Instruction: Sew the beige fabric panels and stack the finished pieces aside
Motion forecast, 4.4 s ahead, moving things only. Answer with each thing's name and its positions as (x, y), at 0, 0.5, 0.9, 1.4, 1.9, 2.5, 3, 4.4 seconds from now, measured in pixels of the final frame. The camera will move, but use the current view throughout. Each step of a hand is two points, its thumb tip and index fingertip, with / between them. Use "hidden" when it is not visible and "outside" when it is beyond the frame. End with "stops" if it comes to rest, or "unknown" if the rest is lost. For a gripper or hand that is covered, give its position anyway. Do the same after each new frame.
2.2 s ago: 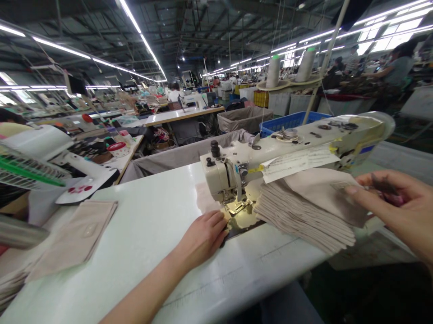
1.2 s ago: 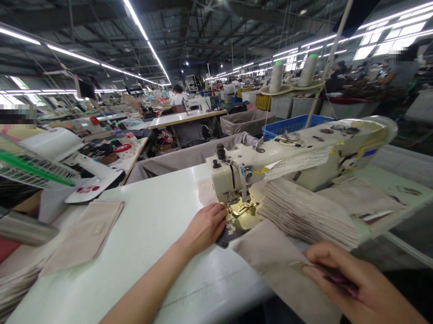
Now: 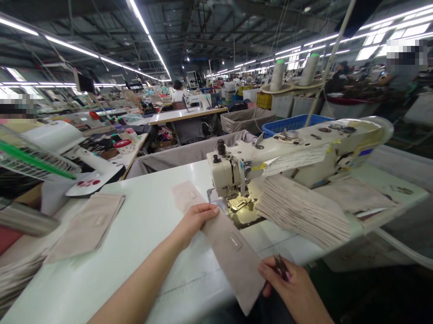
pink-handled thread snips: (281, 268) (277, 289) (268, 297) (260, 262) (257, 268) (260, 269) (255, 272) (274, 254)
beige fabric panel: (233, 255) (235, 255) (232, 255) (236, 278) (236, 287) (239, 288) (235, 294) (241, 278)
left hand: (222, 210)/(220, 215) (221, 212)/(222, 216) (223, 208)/(223, 213) (233, 232)/(238, 235) (239, 239)/(240, 236) (242, 248)/(243, 237) (240, 246)/(239, 241) (233, 234)/(230, 241)
right hand: (260, 262)/(260, 276) (263, 281)/(257, 278) (272, 299)/(252, 289) (249, 246)/(245, 260) (244, 246)/(244, 266) (248, 246)/(246, 269) (243, 254)/(243, 275) (252, 260)/(251, 248)

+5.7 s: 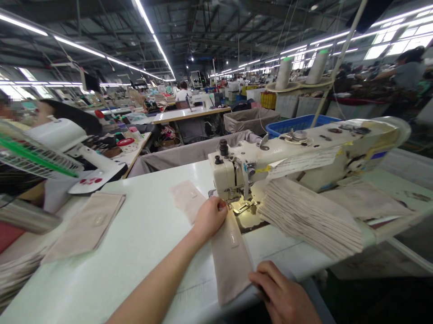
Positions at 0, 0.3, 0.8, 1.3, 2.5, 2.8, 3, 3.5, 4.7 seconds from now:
pink-handled thread snips: (262, 293) (262, 294) (261, 290) (263, 299) (332, 208) (335, 198) (331, 196) hidden (348, 277)
beige fabric panel: (231, 255) (231, 255) (233, 253) (231, 251) (221, 222) (220, 216) (218, 208) (214, 199) (209, 191)
beige fabric panel: hidden hidden hidden hidden (305, 201) (305, 201) (305, 201) hidden (278, 267)
left hand: (222, 209)/(224, 214) (222, 209)/(224, 214) (223, 207)/(225, 211) (220, 247)/(228, 240) (236, 261)/(245, 249) (233, 251)/(244, 242) (231, 242)/(241, 234) (228, 230)/(236, 223) (224, 220)/(230, 211)
right hand: (274, 298)/(248, 284) (273, 297)/(249, 285) (276, 297)/(250, 283) (278, 302)/(249, 277) (326, 206)/(314, 197) (325, 194)/(322, 200) (318, 194)/(317, 198) unknown

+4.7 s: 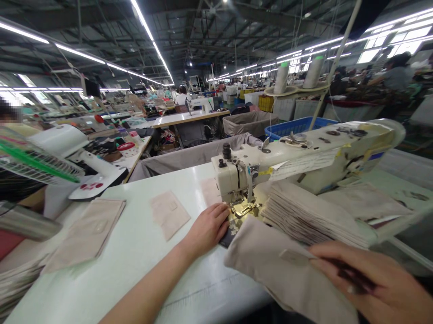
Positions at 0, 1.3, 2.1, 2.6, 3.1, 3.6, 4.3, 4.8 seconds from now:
pink-handled thread snips: (353, 276) (275, 305) (272, 302) (267, 299) (263, 300) (261, 285) (334, 205) (327, 197)
beige fabric panel: (211, 193) (200, 205) (200, 205) (195, 206) (166, 212) stops
beige fabric panel: (284, 268) (236, 261) (235, 258) (234, 254) (231, 245) (228, 236) (226, 226) (224, 218)
left hand: (227, 222)/(233, 213) (225, 213)/(226, 219) (226, 210)/(225, 215) (217, 204)/(217, 209) (253, 301)/(259, 289) (243, 291)/(257, 273) (244, 273)/(252, 260) (239, 259)/(247, 247)
right hand: (312, 273)/(301, 273) (279, 297)/(258, 290) (278, 299)/(255, 290) (275, 294)/(253, 283) (280, 304)/(251, 278) (276, 291)/(247, 269) (320, 200)/(316, 198) (311, 193)/(311, 198)

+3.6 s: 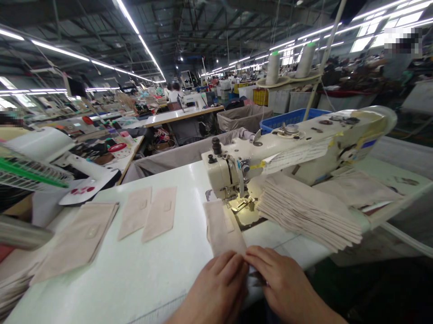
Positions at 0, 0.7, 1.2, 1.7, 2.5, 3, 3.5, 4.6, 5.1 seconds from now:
pink-handled thread snips: (258, 279) (327, 195) (320, 188) (315, 184) (340, 177) (405, 184) hidden (282, 289) (270, 298)
beige fabric panel: (224, 233) (221, 223) (219, 215) (215, 207) (208, 194) (206, 191) (204, 191) (174, 209) (174, 209)
beige fabric panel: hidden (301, 194) (301, 194) (301, 194) (308, 194) (332, 193) hidden (236, 259) (232, 256)
left hand: (240, 286)/(253, 268) (240, 269)/(248, 255) (235, 255)/(243, 243) (231, 242)/(239, 232) (228, 224)/(232, 219) (226, 218)/(230, 213) (224, 219)/(229, 209) (221, 212)/(225, 217) (220, 209)/(222, 214)
right hand: (272, 284)/(243, 264) (313, 192)/(309, 190) (304, 184)/(305, 190) (301, 184)/(305, 191) (314, 180)/(316, 185) (355, 187)/(354, 193) unknown

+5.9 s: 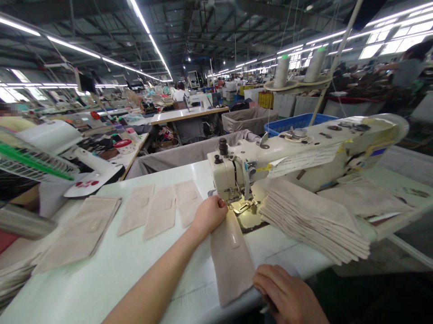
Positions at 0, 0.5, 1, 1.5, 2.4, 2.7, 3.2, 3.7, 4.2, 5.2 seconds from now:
pink-handled thread snips: (269, 302) (268, 306) (262, 293) (262, 272) (328, 196) (329, 193) (353, 193) (421, 203) (324, 267) (292, 285)
beige fabric panel: (232, 257) (230, 252) (227, 242) (224, 227) (218, 208) (215, 203) (212, 194) (208, 190) (207, 190) (200, 198)
beige fabric panel: hidden hidden hidden hidden (303, 199) (307, 199) (310, 199) (334, 196) (280, 284) (246, 281)
left hand: (223, 207)/(223, 213) (208, 233)/(211, 229) (242, 293)/(252, 274) (240, 278)/(250, 260) (232, 245)/(240, 234) (231, 237)/(238, 229) (228, 223)/(235, 217) (227, 217)/(233, 212) (226, 218)/(231, 210) (234, 232)/(233, 238)
right hand: (271, 291)/(256, 292) (275, 296)/(251, 285) (275, 294)/(248, 276) (274, 269)/(249, 255) (311, 195)/(315, 198) (314, 192)/(315, 195) (324, 196)/(329, 203) (389, 209)/(384, 211) (289, 267)/(295, 271) (270, 276)/(270, 265)

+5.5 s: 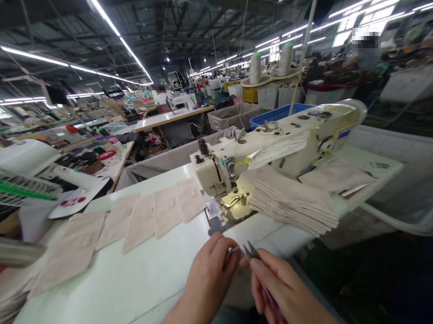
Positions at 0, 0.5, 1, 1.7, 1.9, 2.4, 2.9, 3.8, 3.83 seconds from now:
pink-handled thread snips: (262, 277) (262, 288) (261, 287) (263, 288) (262, 288) (263, 288) (276, 263) (280, 261) (280, 260)
beige fabric panel: (239, 286) (240, 290) (240, 290) (244, 290) (243, 290) (244, 290) (236, 273) (234, 248) (234, 249)
left hand: (235, 248)/(237, 254) (238, 256)/(237, 256) (239, 256)/(240, 252) (244, 254)/(244, 251) (243, 253)/(243, 251) (242, 256)/(245, 253) (223, 233)/(226, 239) (220, 203)/(216, 212) (220, 203)/(216, 212)
right hand: (250, 257)/(243, 274) (245, 264)/(239, 281) (245, 258)/(248, 289) (248, 261)/(247, 282) (247, 261)/(247, 284) (249, 262)/(252, 292) (257, 274)/(257, 271) (263, 266)/(259, 251) (262, 265)/(259, 252)

